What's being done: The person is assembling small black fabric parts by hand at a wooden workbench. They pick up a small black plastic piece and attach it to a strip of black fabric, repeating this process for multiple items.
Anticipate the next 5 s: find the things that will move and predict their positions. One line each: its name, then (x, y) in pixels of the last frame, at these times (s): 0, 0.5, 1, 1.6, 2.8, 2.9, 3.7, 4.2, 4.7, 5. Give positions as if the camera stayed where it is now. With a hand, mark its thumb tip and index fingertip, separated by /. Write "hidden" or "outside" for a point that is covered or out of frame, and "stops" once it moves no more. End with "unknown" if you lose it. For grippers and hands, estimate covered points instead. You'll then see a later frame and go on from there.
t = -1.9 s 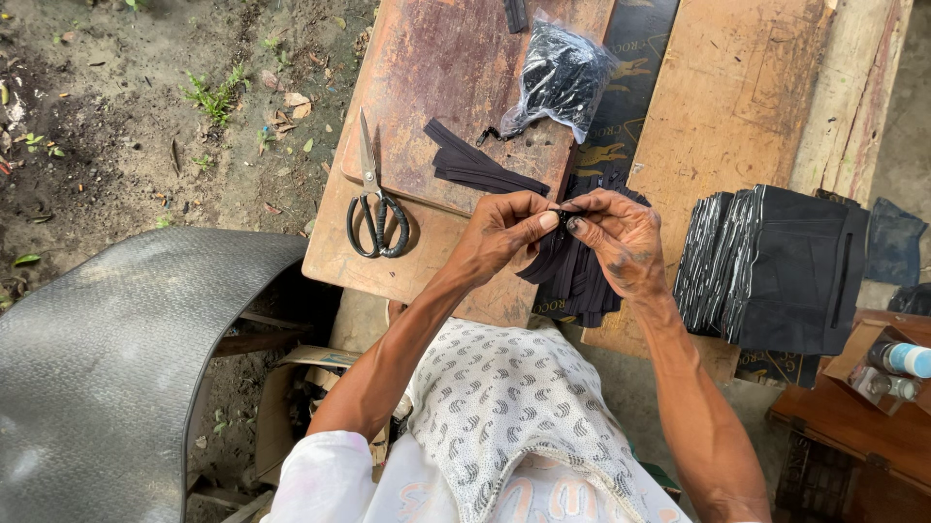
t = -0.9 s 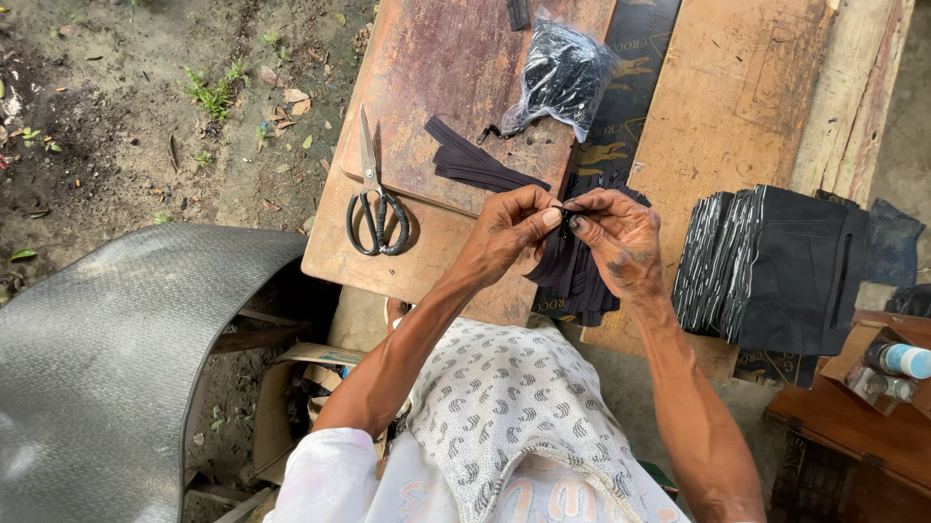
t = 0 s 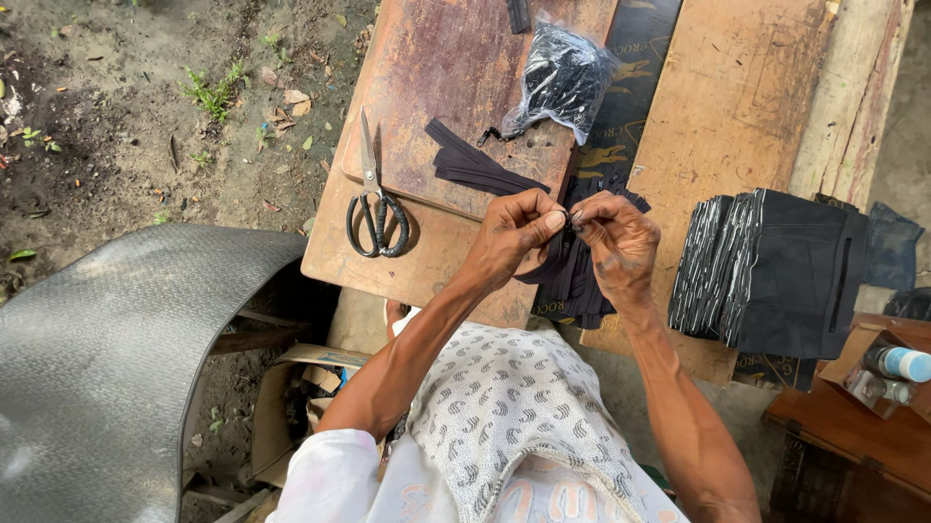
small black zipper slider: (572, 218) (566, 231) (561, 227) (564, 215) (556, 220) (558, 216) (602, 190) (582, 211) (575, 212) (573, 215)
left hand: (560, 216)/(557, 225) (552, 206)/(549, 217) (553, 199)/(553, 213) (552, 197)/(544, 219) (532, 185)/(548, 205) (537, 182)/(550, 203) (569, 239)/(562, 227) (565, 226)/(566, 225) (558, 221)/(563, 219) (561, 220)/(564, 223)
right hand: (575, 223)/(580, 218) (556, 244)/(575, 225) (542, 237)/(566, 219) (575, 221)/(571, 202) (563, 219)/(565, 219) (567, 215)/(570, 217) (619, 186)/(625, 179) (594, 212)/(589, 199) (586, 209)/(580, 202) (582, 212)/(577, 204)

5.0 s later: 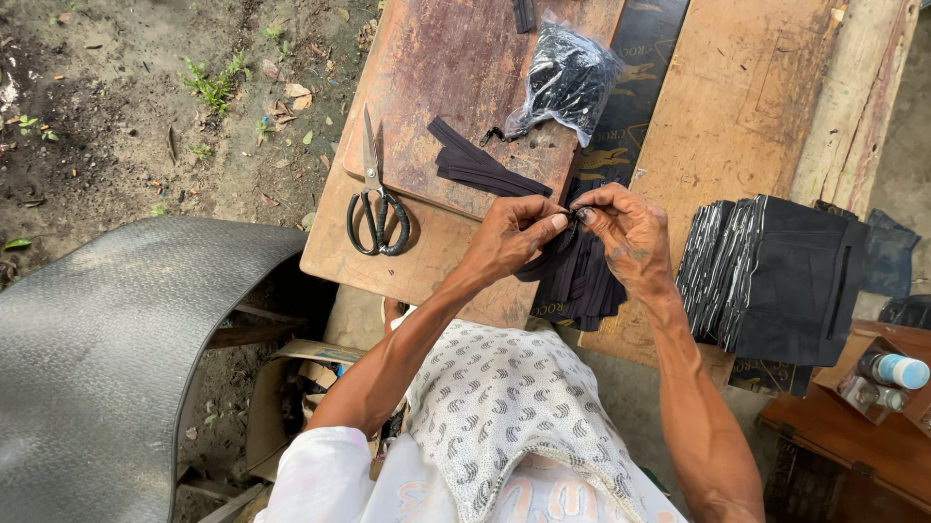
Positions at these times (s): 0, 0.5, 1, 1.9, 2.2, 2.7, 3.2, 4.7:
right hand: (584, 213)/(579, 205) (579, 213)/(575, 210) (574, 221)/(584, 186) (581, 231)/(579, 216) (581, 227)/(582, 207) (580, 225)/(579, 208) (581, 228)/(580, 210) (580, 226)/(595, 214)

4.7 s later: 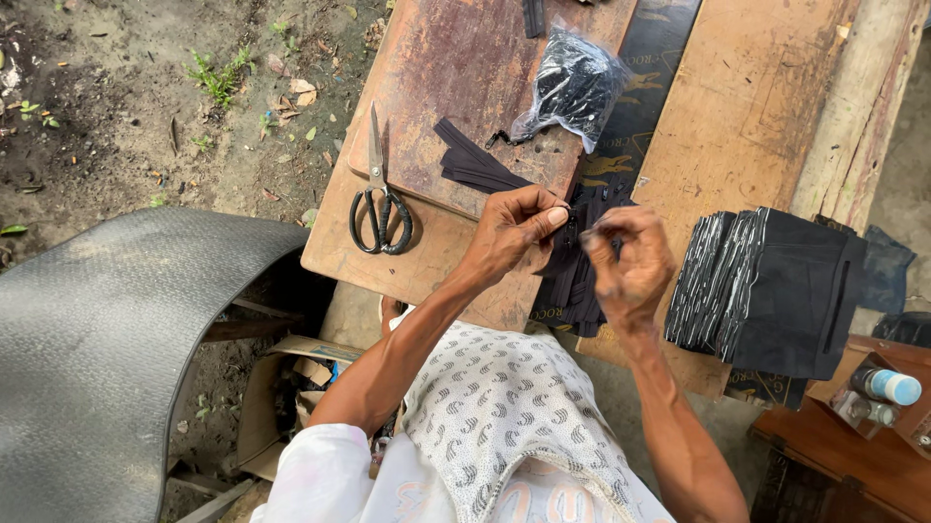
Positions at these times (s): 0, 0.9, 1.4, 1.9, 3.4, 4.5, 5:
black zipper strip: (561, 247) (564, 258) (552, 247) (583, 272) hidden hidden hidden
black zipper strip: hidden hidden hidden hidden (567, 219) (560, 214) (522, 229)
left hand: (564, 212)/(562, 219) (566, 212)/(563, 217) (548, 194)/(541, 214) (526, 197)/(529, 193) (557, 224)/(554, 220) (555, 200)/(555, 198) (524, 234)/(517, 232)
right hand: (585, 229)/(600, 218) (563, 228)/(573, 214) (571, 222)/(568, 219) (605, 252)/(602, 244) (574, 215)/(580, 201) (579, 199)/(570, 196) (554, 186)/(552, 181)

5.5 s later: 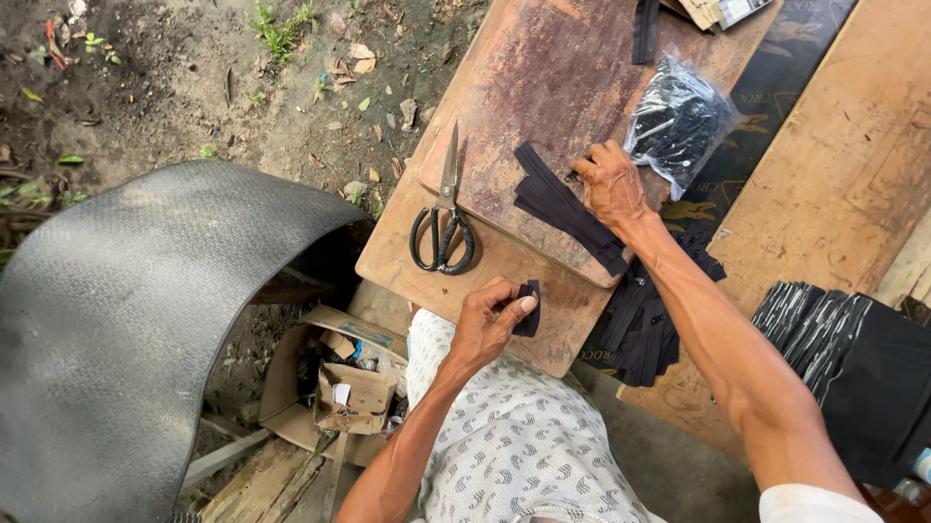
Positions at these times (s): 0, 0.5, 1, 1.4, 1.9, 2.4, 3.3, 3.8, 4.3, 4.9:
black zipper strip: (527, 308) (538, 305) (593, 340) (599, 348) (613, 359) (611, 361) (611, 352) (616, 349) (618, 358) (622, 357)
small black zipper slider: (572, 174) (590, 222) (636, 306) (625, 325) (645, 336) (639, 343) (642, 328) (633, 347) (634, 347) (640, 340)
left hand: (532, 301)/(528, 307) (540, 295)/(542, 298) (597, 324)/(597, 326) (604, 334)/(608, 333) (624, 343)/(620, 347) (625, 344)/(621, 346) (623, 323)/(617, 329) (617, 323)/(605, 331) (625, 346)/(612, 348) (630, 339)/(628, 338)
right hand: (589, 174)/(575, 164) (597, 229)/(595, 220) (640, 307)/(645, 300) (631, 333)/(632, 318) (663, 336)/(658, 323) (659, 346)/(658, 330) (658, 337)/(664, 310) (642, 361)/(661, 316) (641, 366)/(657, 320) (646, 351)/(655, 329)

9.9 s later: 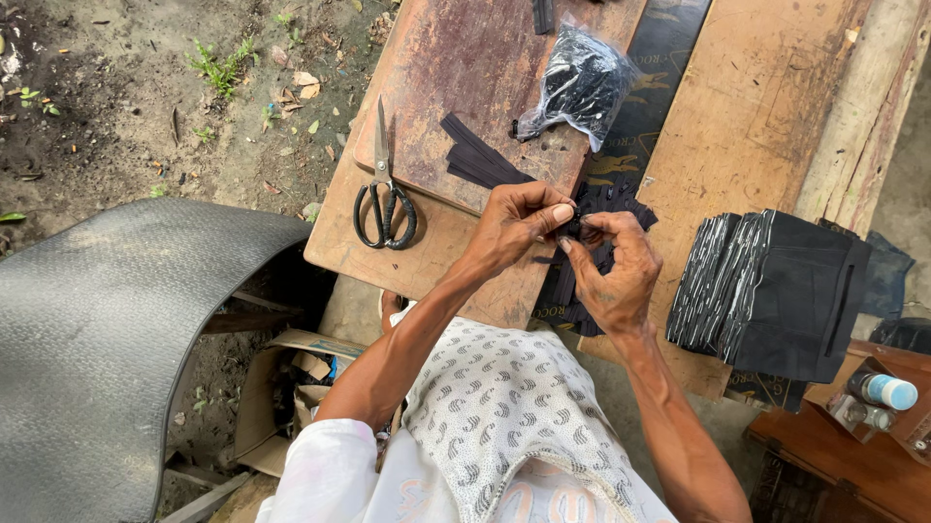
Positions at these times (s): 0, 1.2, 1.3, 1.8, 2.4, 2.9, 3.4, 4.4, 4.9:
black zipper strip: (564, 241) (604, 270) (602, 277) hidden hidden hidden hidden hidden hidden
black zipper strip: hidden hidden hidden (513, 169) (533, 189) (537, 227) (538, 230) (469, 246) (448, 212)
left hand: (569, 209)/(571, 214) (513, 187)/(518, 185) (505, 186)/(509, 184) (505, 193)/(506, 187) (529, 209)/(531, 180) (539, 234)/(540, 224) (537, 214)/(539, 205) (476, 241)/(468, 241) (452, 211)/(451, 211)
right hand: (568, 240)/(585, 224) (623, 252)/(621, 248) (628, 254)/(626, 249) (542, 201)/(548, 181) (554, 192)/(564, 170) (551, 212)/(557, 197) (553, 215)/(553, 207) (554, 148)/(548, 129) (539, 107)/(536, 101)

